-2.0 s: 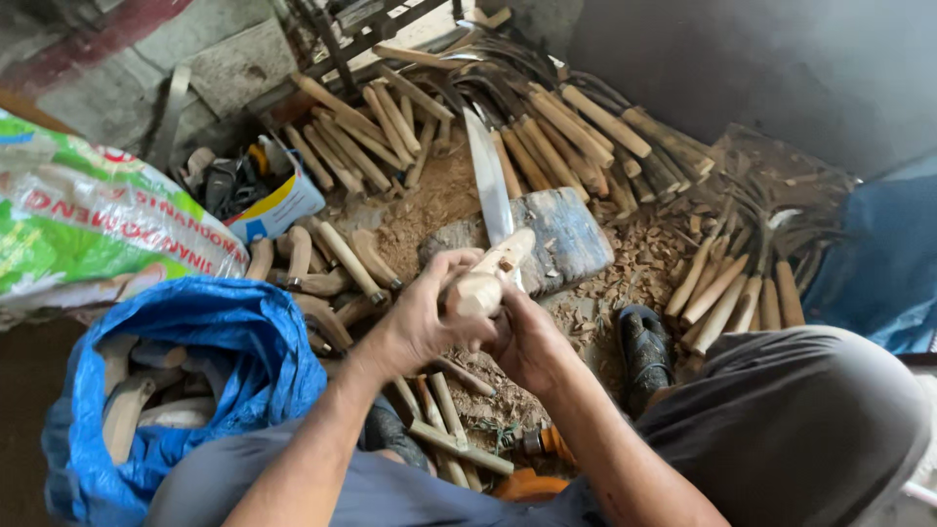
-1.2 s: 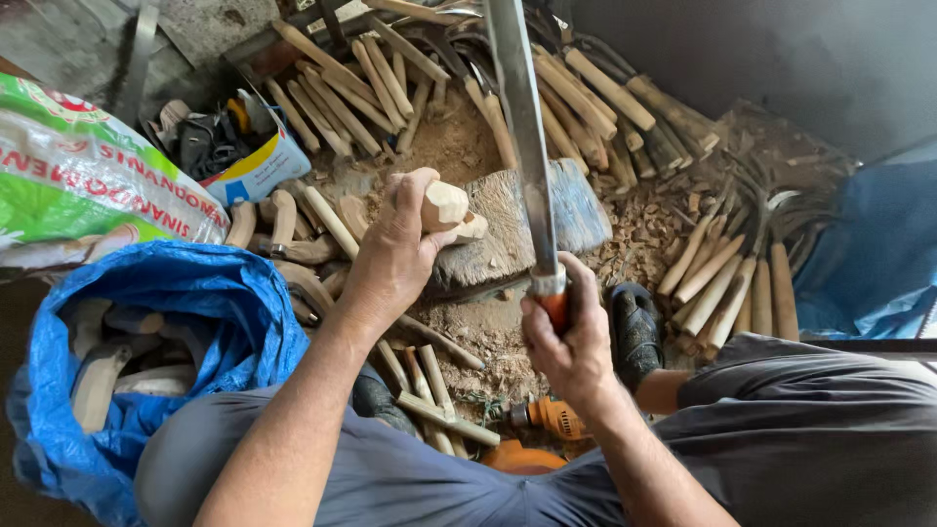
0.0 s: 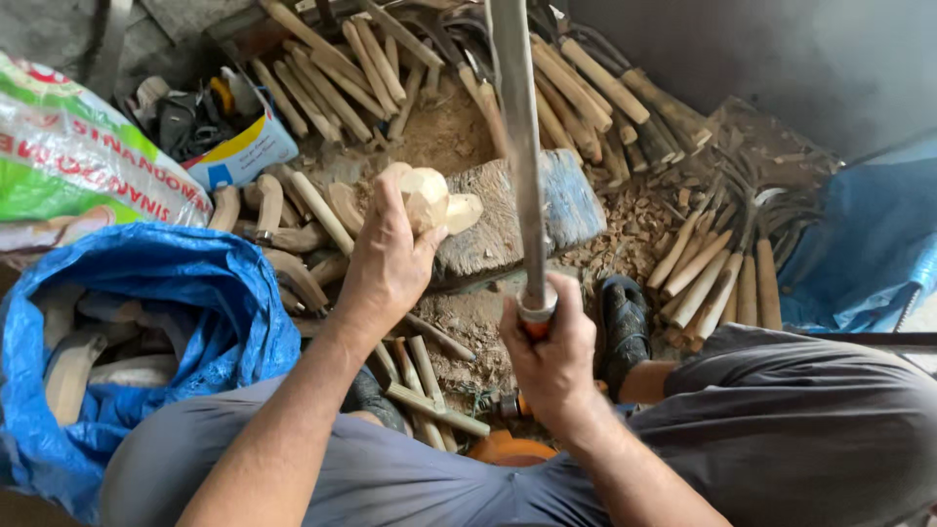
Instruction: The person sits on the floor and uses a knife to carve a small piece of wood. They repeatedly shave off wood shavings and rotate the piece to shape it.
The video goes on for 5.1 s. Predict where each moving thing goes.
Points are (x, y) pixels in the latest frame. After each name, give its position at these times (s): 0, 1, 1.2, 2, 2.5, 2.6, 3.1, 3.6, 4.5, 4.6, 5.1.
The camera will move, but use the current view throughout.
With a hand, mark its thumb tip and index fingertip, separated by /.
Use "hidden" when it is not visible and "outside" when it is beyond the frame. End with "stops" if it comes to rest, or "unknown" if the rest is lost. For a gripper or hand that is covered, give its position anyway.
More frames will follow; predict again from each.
pale carved wooden handle piece: (435, 205) (436, 213) (422, 205) (436, 190) (446, 254) (441, 224) (431, 211) (422, 211) (412, 206) (420, 228) (416, 231)
long knife with orange handle: (524, 176) (454, 213) (451, 209) (469, 183) (479, 250) (503, 212) (485, 214) (463, 190) (460, 208) (460, 195) (461, 209)
left hand: (439, 230)/(402, 172) (434, 234)/(402, 193) (433, 234)/(399, 185) (436, 227)/(422, 193) (442, 231)/(435, 216) (438, 229)/(434, 195) (451, 221)/(413, 177) (443, 226)/(413, 188) (448, 231)/(414, 197) (446, 225)/(418, 188) (436, 218)/(398, 179)
right hand: (506, 301)/(527, 288) (502, 343)/(502, 334) (496, 346)/(502, 330) (489, 342)/(494, 328) (499, 369)/(504, 351) (517, 360)/(518, 339) (509, 347)/(518, 337) (505, 334)/(508, 330) (487, 347)/(487, 323) (509, 339)/(511, 325) (501, 336)/(499, 300)

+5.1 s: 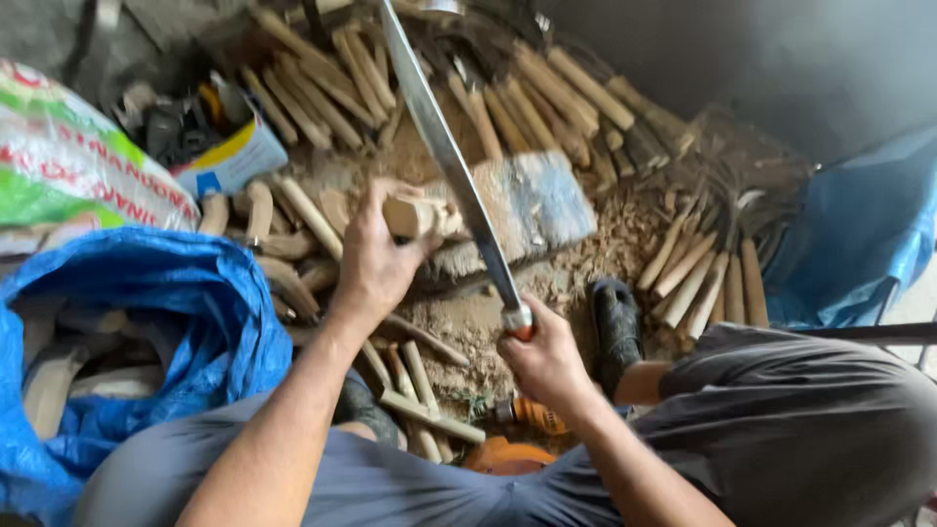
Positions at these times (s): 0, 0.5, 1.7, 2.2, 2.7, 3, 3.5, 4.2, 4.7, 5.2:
pale carved wooden handle piece: (422, 218) (432, 203) (426, 238) (441, 261) (459, 257) (460, 255) (458, 243) (463, 255) (447, 262) (457, 247)
long knife with orange handle: (467, 198) (491, 175) (541, 187) (491, 228) (422, 178) (422, 178) (422, 178) (422, 178) (501, 199) (507, 179)
left hand: (442, 206)/(405, 165) (441, 221)/(412, 178) (412, 215)/(394, 170) (407, 210)/(455, 187) (431, 217)/(467, 210) (459, 251)/(460, 212) (426, 224)/(445, 199) (463, 292)/(483, 270) (467, 300)/(436, 247) (474, 280)/(446, 223)
right hand: (502, 326)/(501, 290) (509, 313)/(514, 301) (548, 292)/(563, 289) (512, 290)/(540, 253) (480, 303)/(459, 261) (468, 319)/(474, 263) (455, 334)/(480, 268) (485, 308)/(487, 270) (517, 301)/(528, 282) (524, 320)/(539, 316)

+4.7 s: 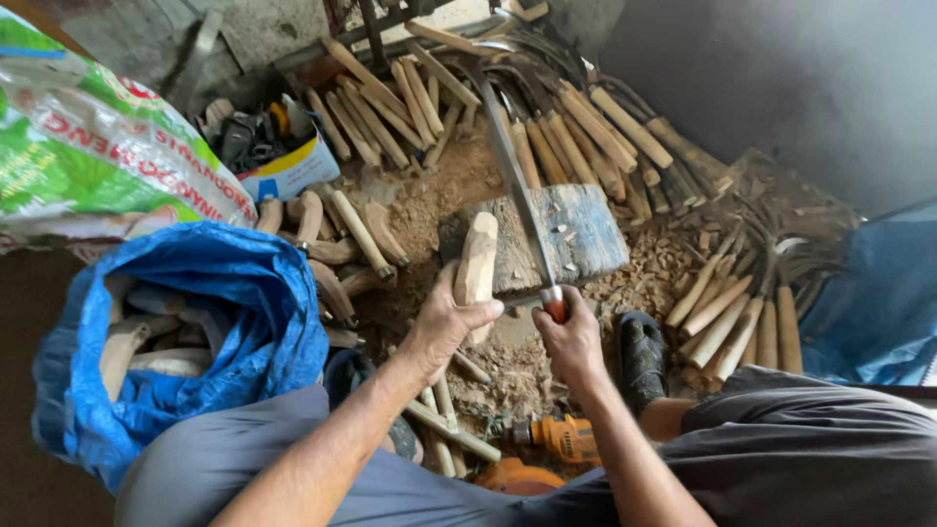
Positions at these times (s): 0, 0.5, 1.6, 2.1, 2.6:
pale carved wooden handle piece: (476, 272) (486, 259) (479, 262) (481, 261) (481, 252)
long knife with orange handle: (529, 217) (536, 195) (489, 206) (548, 220) (523, 186)
left hand: (493, 307)/(466, 259) (500, 289)/(476, 237) (485, 289)/(469, 236) (484, 284)/(472, 236) (490, 276)/(484, 237)
right hand: (540, 316)/(551, 299) (547, 331)/(561, 327) (541, 317)/(550, 314) (549, 316)/(562, 311) (550, 315)/(558, 306)

